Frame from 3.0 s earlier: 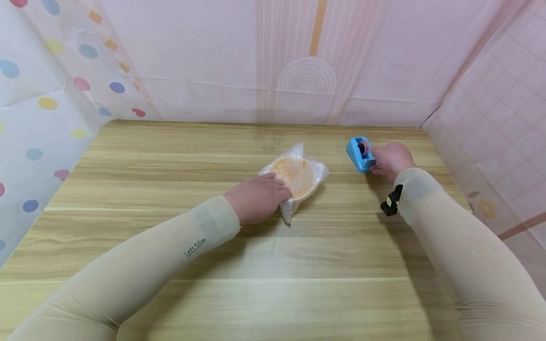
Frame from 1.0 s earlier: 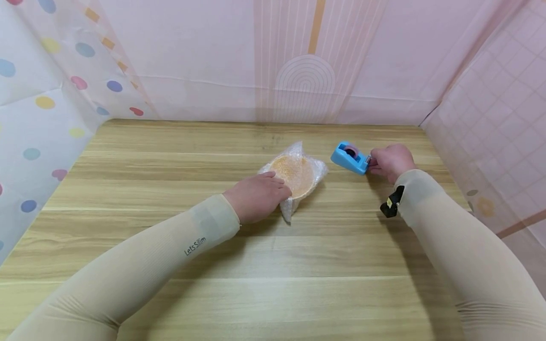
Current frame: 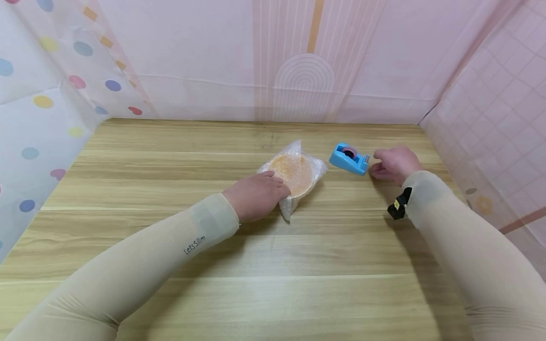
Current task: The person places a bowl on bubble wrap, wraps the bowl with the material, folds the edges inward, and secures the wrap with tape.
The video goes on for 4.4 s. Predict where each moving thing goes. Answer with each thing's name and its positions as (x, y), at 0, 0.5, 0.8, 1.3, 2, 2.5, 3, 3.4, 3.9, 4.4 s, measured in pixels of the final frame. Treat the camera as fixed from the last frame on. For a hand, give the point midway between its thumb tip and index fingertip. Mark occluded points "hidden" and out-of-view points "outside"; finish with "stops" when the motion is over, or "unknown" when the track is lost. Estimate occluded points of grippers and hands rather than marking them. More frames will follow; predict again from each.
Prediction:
right hand: (364, 158) (368, 165) (371, 169) (359, 156) (357, 164) stops

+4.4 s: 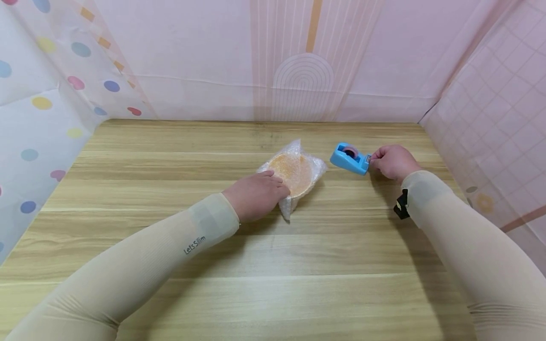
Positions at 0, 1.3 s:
right hand: (358, 163) (352, 154)

